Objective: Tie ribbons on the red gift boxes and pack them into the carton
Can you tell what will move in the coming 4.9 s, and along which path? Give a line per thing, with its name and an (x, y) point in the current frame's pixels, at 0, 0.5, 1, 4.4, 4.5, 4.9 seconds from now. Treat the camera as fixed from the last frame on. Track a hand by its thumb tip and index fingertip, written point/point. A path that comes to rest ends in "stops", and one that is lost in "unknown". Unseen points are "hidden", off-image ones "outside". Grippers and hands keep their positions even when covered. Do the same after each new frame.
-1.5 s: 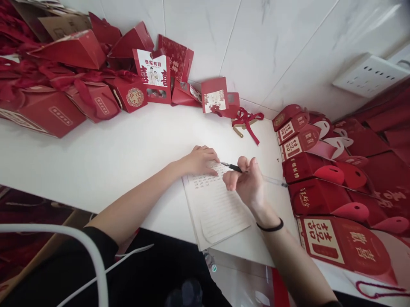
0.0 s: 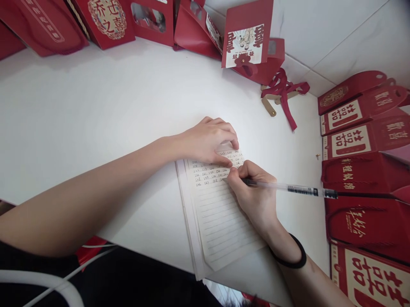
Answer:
clear pen with black grip: (285, 188) (290, 190) (286, 183) hidden (263, 152) (262, 153)

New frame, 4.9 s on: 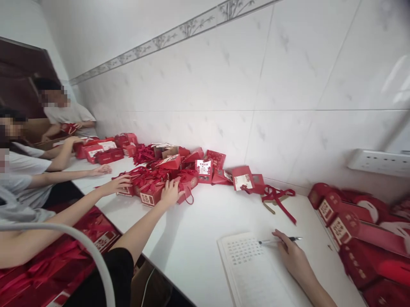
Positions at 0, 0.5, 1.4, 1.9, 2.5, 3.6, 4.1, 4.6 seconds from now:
clear pen with black grip: (280, 240) (277, 236) (249, 229) (243, 237) (240, 246) (259, 253) (268, 248) (270, 246)
wedding couple gift box with red strap: (242, 178) (245, 176) (218, 247) (218, 266) (218, 279) (238, 297) (244, 283) (248, 287)
left hand: (182, 191)/(178, 179) (247, 197)/(246, 193) (214, 222)/(211, 217) (211, 236)/(218, 221) (212, 238)/(219, 221) (223, 239)/(239, 221) (229, 232)/(238, 214) (232, 236)/(241, 215)
right hand: (279, 241)/(272, 233) (279, 239)/(270, 230) (235, 217)/(232, 210) (217, 219)/(219, 215) (226, 234)/(228, 244) (236, 237)/(252, 248) (243, 236)/(259, 244) (247, 239)/(259, 242)

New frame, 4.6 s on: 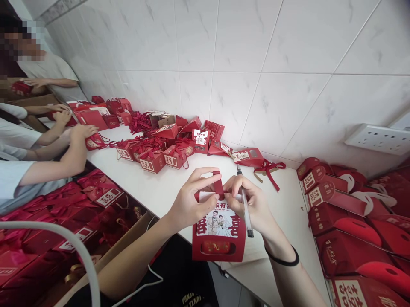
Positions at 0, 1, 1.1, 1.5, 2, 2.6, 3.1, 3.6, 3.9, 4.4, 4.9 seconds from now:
clear pen with black grip: (245, 201) (250, 196) (251, 196) (274, 187) (231, 205) (229, 205) (231, 205) (232, 203) (246, 200) (244, 192) hidden
wedding couple gift box with red strap: (218, 226) (221, 226) (221, 225) (209, 214) (210, 235) (212, 236) (217, 239) (217, 235) (213, 211) (94, 224) (110, 231)
left hand: (215, 193)/(224, 178) (215, 190)/(210, 196) (214, 189)/(209, 195) (198, 182)/(196, 188) (199, 196)/(197, 185) (207, 194)/(212, 191) (210, 198)/(215, 182) (205, 201)/(208, 174) (194, 246)/(185, 206) (52, 232)/(69, 230) (110, 211)/(100, 219)
right hand: (226, 195)/(236, 198) (230, 186)/(241, 191) (229, 184)/(240, 188) (254, 168)/(249, 173) (213, 194)/(217, 193) (214, 196)/(217, 196) (216, 197)/(221, 198) (217, 190)/(223, 193) (234, 179)/(240, 184) (225, 181)/(232, 180) unknown

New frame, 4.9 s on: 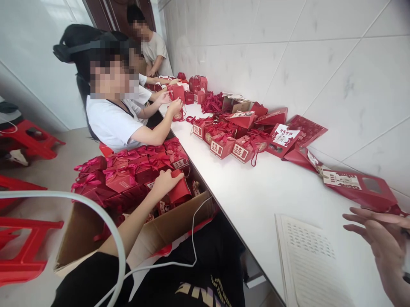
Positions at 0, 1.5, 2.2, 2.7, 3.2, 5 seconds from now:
clear pen with black grip: hidden (376, 271) (376, 277) (372, 274) (372, 273) (328, 168)
wedding couple gift box with red strap: (179, 189) (191, 185) stops
wedding couple gift box with gold strap: (359, 188) (359, 188) (359, 188) (359, 188) (359, 188) (362, 173)
left hand: (183, 174)/(173, 176) (287, 265)/(294, 241) (289, 262)/(291, 252) stops

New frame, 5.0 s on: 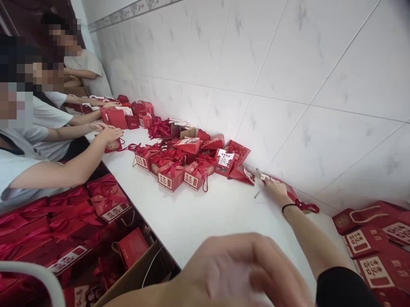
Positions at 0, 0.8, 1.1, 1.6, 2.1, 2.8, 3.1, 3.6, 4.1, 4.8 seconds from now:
clear pen with black grip: (259, 183) (277, 278) (245, 250) (211, 293) (205, 285) (199, 280) (203, 282) (208, 300) (211, 302) (225, 305)
wedding couple gift box with gold strap: (278, 185) outside outside outside (173, 306) (176, 306) outside outside outside outside
right hand: (265, 183)/(266, 182) (225, 237)/(228, 243) (197, 248)/(201, 237) (183, 244)/(189, 221) (194, 242)/(195, 235) (195, 235)/(195, 233) (194, 238)/(196, 235) (194, 244)/(193, 244) (196, 243)/(195, 247) (198, 249)/(201, 254)

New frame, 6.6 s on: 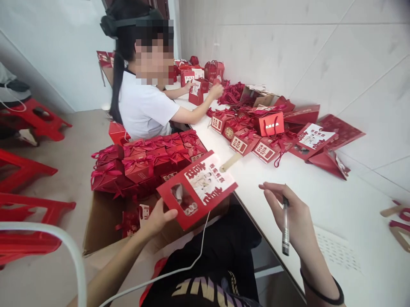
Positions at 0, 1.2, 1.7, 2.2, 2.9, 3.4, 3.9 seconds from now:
clear pen with black grip: (286, 223) (346, 290) outside (339, 291) outside outside outside
wedding couple gift box with gold strap: (197, 189) hidden (184, 194) (179, 199) (182, 191) (182, 191) hidden
right hand: (266, 191)/(264, 188) (317, 264)/(316, 261) (329, 280)/(326, 278) (311, 269)/(310, 266) outside/(397, 292) (376, 255)/(380, 268) (363, 257)/(378, 279)

